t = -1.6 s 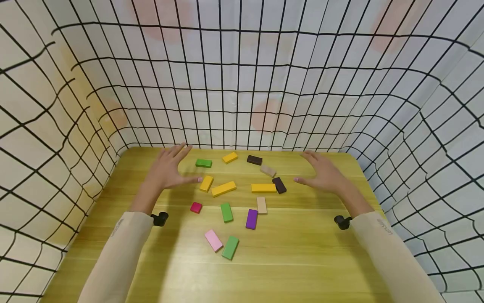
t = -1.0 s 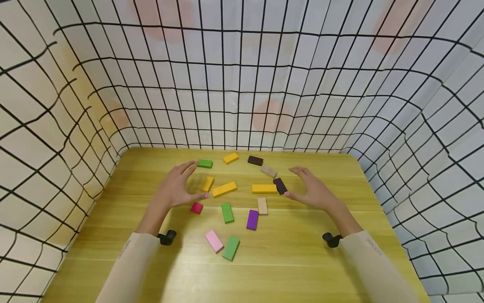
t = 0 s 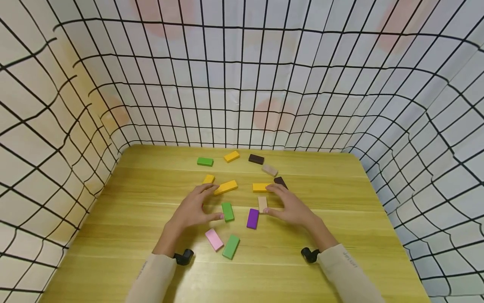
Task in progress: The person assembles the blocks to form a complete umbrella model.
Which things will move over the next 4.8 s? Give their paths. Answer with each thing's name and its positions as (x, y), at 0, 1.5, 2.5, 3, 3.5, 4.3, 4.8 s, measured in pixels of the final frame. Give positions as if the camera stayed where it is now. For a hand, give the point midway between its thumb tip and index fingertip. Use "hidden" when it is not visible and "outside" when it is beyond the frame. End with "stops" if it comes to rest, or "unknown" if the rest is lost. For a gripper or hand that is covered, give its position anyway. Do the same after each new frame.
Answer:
light beige wooden block: (262, 204) (263, 204) (256, 199) (249, 196) (244, 195) stops
left hand: (225, 200) (233, 210) stops
right hand: (268, 198) (264, 205) (258, 198) (251, 196) (246, 196) (246, 194) unknown

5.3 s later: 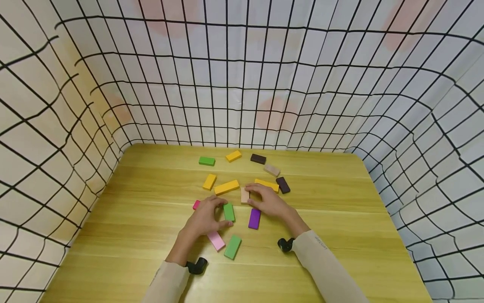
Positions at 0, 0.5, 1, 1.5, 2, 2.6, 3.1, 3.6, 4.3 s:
green block: (229, 212) (235, 212) (241, 211) stops
left hand: (234, 212) (239, 212) (245, 212) (248, 212) (248, 211) (248, 204) stops
right hand: (249, 194) (248, 193) (248, 193) (248, 193) (249, 193) (248, 193) (248, 193) (251, 196) (255, 214)

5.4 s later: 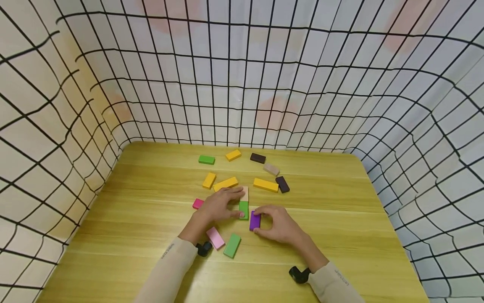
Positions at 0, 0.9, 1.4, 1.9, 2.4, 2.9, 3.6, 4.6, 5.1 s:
purple block: (255, 221) (248, 229) (245, 230) stops
right hand: (256, 222) (250, 231) (247, 230) (249, 231) (248, 230) (247, 231) (250, 229) (265, 184) (262, 182)

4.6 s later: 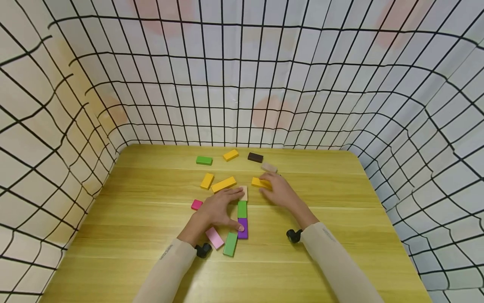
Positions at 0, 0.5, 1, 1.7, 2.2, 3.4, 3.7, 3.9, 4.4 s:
long yellow block: (263, 183) (262, 182) (256, 180) stops
right hand: (262, 183) (260, 181) (254, 180) (251, 181) (252, 182) stops

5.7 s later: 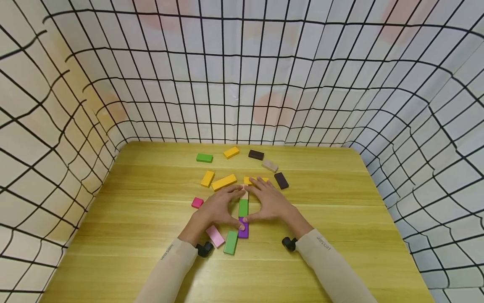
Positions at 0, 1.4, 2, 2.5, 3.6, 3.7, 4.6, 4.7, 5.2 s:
long yellow block: (224, 182) (227, 181) (226, 181) (229, 179) (234, 180) stops
left hand: (248, 207) (233, 181) (232, 182) (234, 178) (240, 179) (240, 180) (248, 194) (248, 198) (250, 204)

